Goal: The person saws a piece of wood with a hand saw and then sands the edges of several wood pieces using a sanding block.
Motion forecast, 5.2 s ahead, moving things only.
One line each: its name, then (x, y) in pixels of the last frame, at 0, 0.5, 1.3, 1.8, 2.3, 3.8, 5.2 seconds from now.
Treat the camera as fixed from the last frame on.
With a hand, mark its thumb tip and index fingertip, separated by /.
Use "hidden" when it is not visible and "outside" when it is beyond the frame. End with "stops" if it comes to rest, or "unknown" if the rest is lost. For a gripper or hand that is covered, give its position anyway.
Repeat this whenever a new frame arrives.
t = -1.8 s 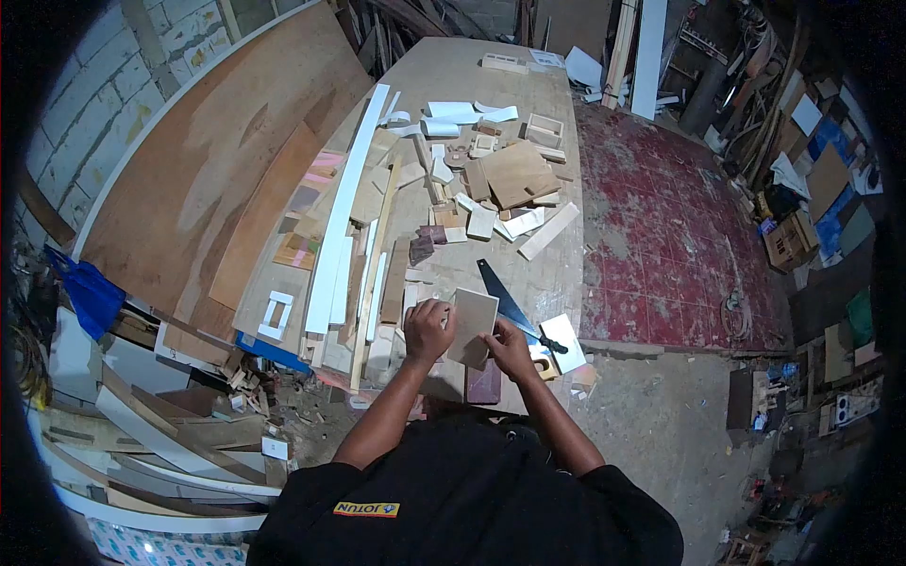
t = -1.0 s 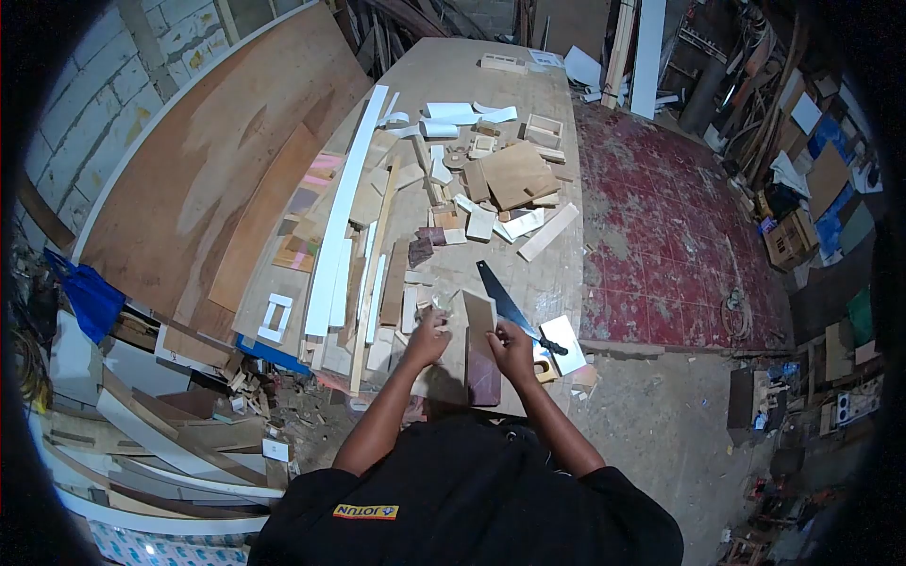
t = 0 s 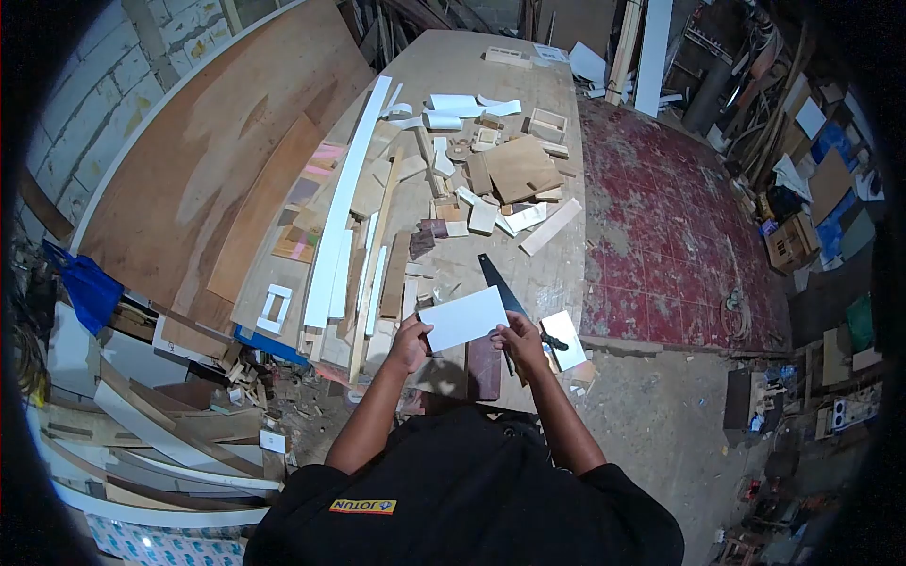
white-faced rectangular wood panel: (463, 318) (507, 330) (489, 329) (490, 333) (491, 331) (526, 356) (479, 367)
left hand: (428, 323)/(438, 310) (487, 360)/(485, 351) (467, 368)/(474, 325) (464, 366)/(472, 331) (464, 362)/(474, 331) (470, 374)/(478, 328) (463, 376)/(480, 331)
right hand: (499, 325)/(500, 314) (508, 331)/(518, 318) (490, 332)/(503, 319) (490, 330)/(499, 324) (491, 333)/(502, 326) (538, 348)/(525, 341) (484, 374)/(491, 370)

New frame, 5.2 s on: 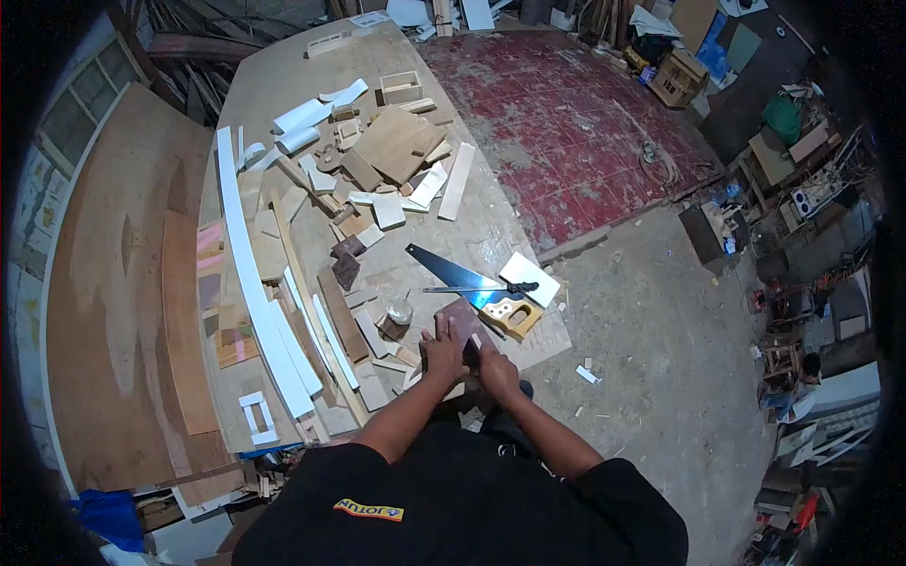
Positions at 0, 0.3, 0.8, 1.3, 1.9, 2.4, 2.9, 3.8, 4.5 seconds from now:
white-faced rectangular wood panel: (474, 354) (447, 292) (481, 288) (479, 306) (479, 336) (467, 318) (471, 345) (448, 297) (450, 298)
left hand: (464, 370)/(453, 320) (449, 364)/(441, 343) (475, 370)/(457, 320) (471, 379)/(458, 332) (463, 362)/(448, 320) (456, 356)/(449, 320) (463, 362)/(450, 319) (453, 346)/(456, 321) (434, 350)/(441, 321)
right hand: (483, 359)/(486, 350) (452, 293)/(453, 281) (495, 304)/(499, 303) (489, 319)/(491, 316) (482, 328)/(486, 322) (466, 323)/(474, 312) (480, 344)/(481, 325) (451, 294)/(456, 290) (456, 295)/(460, 291)

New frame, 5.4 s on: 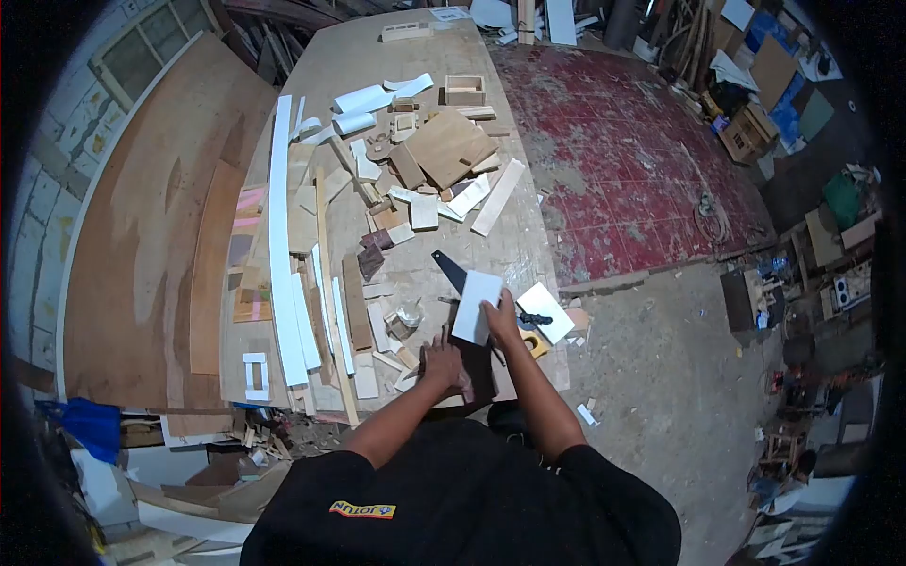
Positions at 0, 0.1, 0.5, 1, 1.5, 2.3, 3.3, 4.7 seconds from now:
white-faced rectangular wood panel: (477, 307) (502, 314) (534, 312) (485, 308) (476, 302) (469, 291) (476, 290) (491, 295)
white-faced rectangular wood panel: (545, 313) (545, 313) (545, 313) (545, 313) (544, 312) (541, 302) (540, 286) (544, 275)
left hand: (460, 385)/(451, 346) (466, 371)/(455, 334) (520, 326)/(517, 320) (479, 330)/(471, 325) (465, 325)/(462, 319) (464, 315)/(455, 306) (464, 317)/(463, 311) (474, 315)/(473, 307)
right hand: (483, 300)/(494, 289) (511, 310)/(518, 302) (544, 307)/(542, 299) (560, 298)/(569, 279) (556, 300)/(563, 287) (550, 305)/(549, 296) (551, 282)/(549, 281) (526, 291)/(523, 273)

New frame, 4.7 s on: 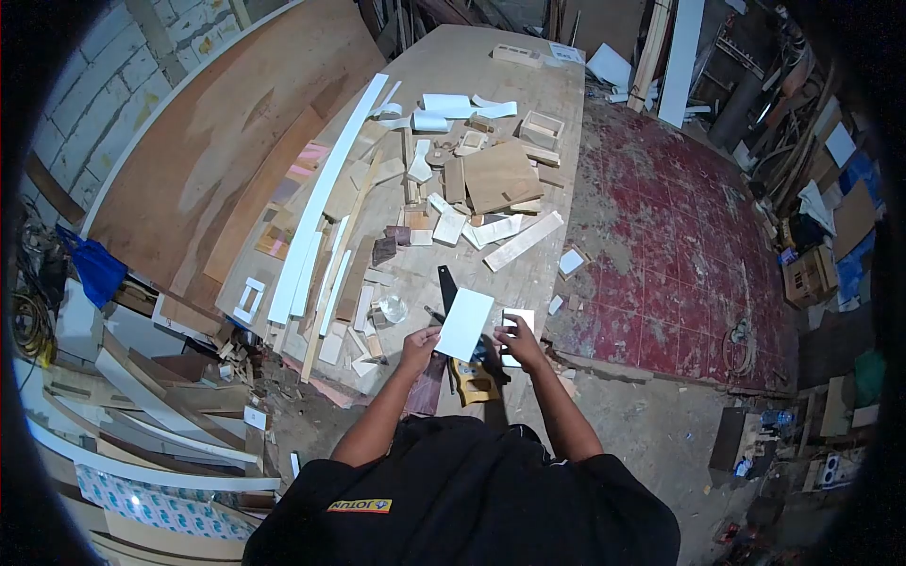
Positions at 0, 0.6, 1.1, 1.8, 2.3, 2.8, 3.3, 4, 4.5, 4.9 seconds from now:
white-faced rectangular wood panel: (464, 324) (484, 335) (488, 339) (477, 322) (428, 330) (448, 356) (460, 360) (427, 371) (409, 360) (457, 315)
white-faced rectangular wood panel: (518, 328) (518, 328) (518, 328) (518, 328) (516, 335) (499, 321) (479, 337) (472, 305) (437, 294) (502, 315)
left hand: (439, 334)/(443, 328) (457, 350)/(459, 336) (456, 339)/(462, 337) (457, 346)/(456, 338) (418, 355)/(419, 351) (418, 344)/(423, 343) (435, 341)/(438, 341) (404, 366)/(402, 365) (389, 376)/(393, 371) (451, 329)/(452, 324)
right hand: (497, 335)/(504, 318) (508, 335)/(514, 319) (515, 338)/(521, 327) (511, 333)/(516, 321) (507, 349)/(532, 337) (511, 324)/(513, 318) (492, 338)/(485, 327) (480, 309)/(483, 298) (460, 297)/(461, 281) (521, 332)/(534, 313)

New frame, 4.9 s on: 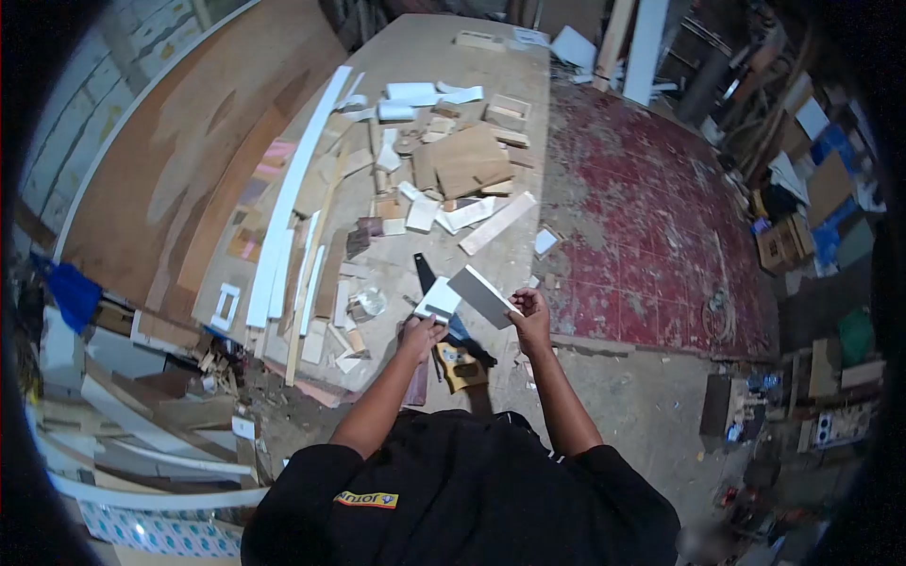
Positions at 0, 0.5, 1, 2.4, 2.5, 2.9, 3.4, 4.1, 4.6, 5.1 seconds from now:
white-faced rectangular wood panel: (437, 301) (448, 284) stops
white-faced rectangular wood panel: (484, 297) (484, 323) (443, 346) (397, 381) (397, 381) (401, 342) (407, 323) (406, 326) (407, 330) (403, 354)
left hand: (432, 316)/(433, 311) (445, 303)/(457, 303) (418, 346)/(424, 351) (388, 390)/(398, 358) (387, 392)/(401, 356) (389, 395)/(402, 360) (374, 396)/(395, 368) (369, 393)/(391, 368) (383, 391)/(399, 360) (384, 390)/(395, 361)
right hand: (505, 312)/(516, 292) (508, 321)/(516, 302) (456, 343)/(496, 326) (395, 390)/(408, 365) (397, 395)/(408, 371) (400, 347)/(413, 329) (403, 330)/(415, 309) (406, 336)/(417, 310) (403, 339)/(421, 312) (406, 360)/(419, 332)

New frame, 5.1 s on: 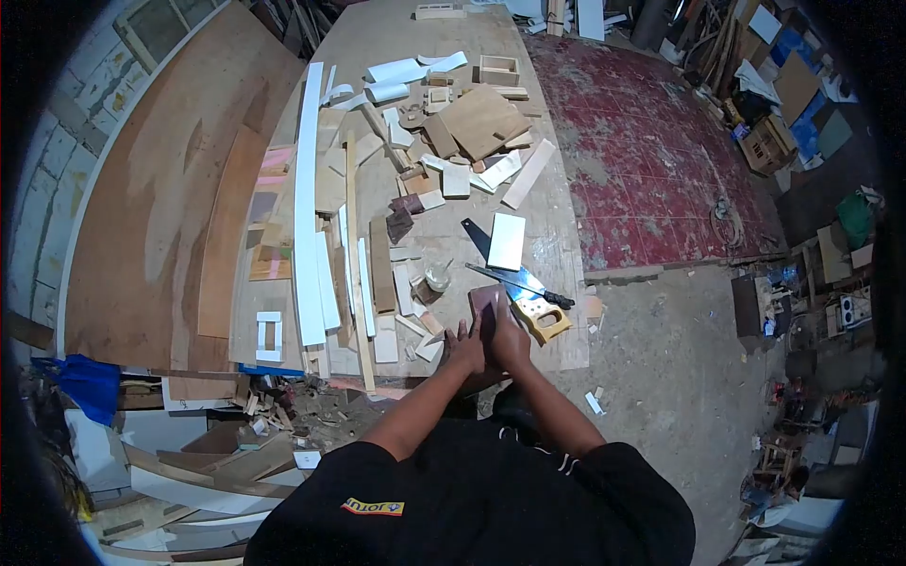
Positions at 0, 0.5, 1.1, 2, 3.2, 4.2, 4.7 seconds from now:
white-faced rectangular wood panel: (495, 318) (497, 330) (524, 290) (522, 312) (521, 308) (521, 345) (515, 344)
left hand: (479, 363)/(478, 331) (478, 364)/(482, 330) (487, 312)/(485, 309) (506, 301)/(510, 283) (487, 321)/(488, 321) (491, 333)/(492, 325) (484, 373)/(479, 322)
right hand: (498, 324)/(508, 290) (499, 340)/(507, 313) (526, 295)/(539, 267) (534, 319)/(541, 286) (532, 317)/(531, 305) (536, 337)/(526, 321) (504, 337)/(521, 320)

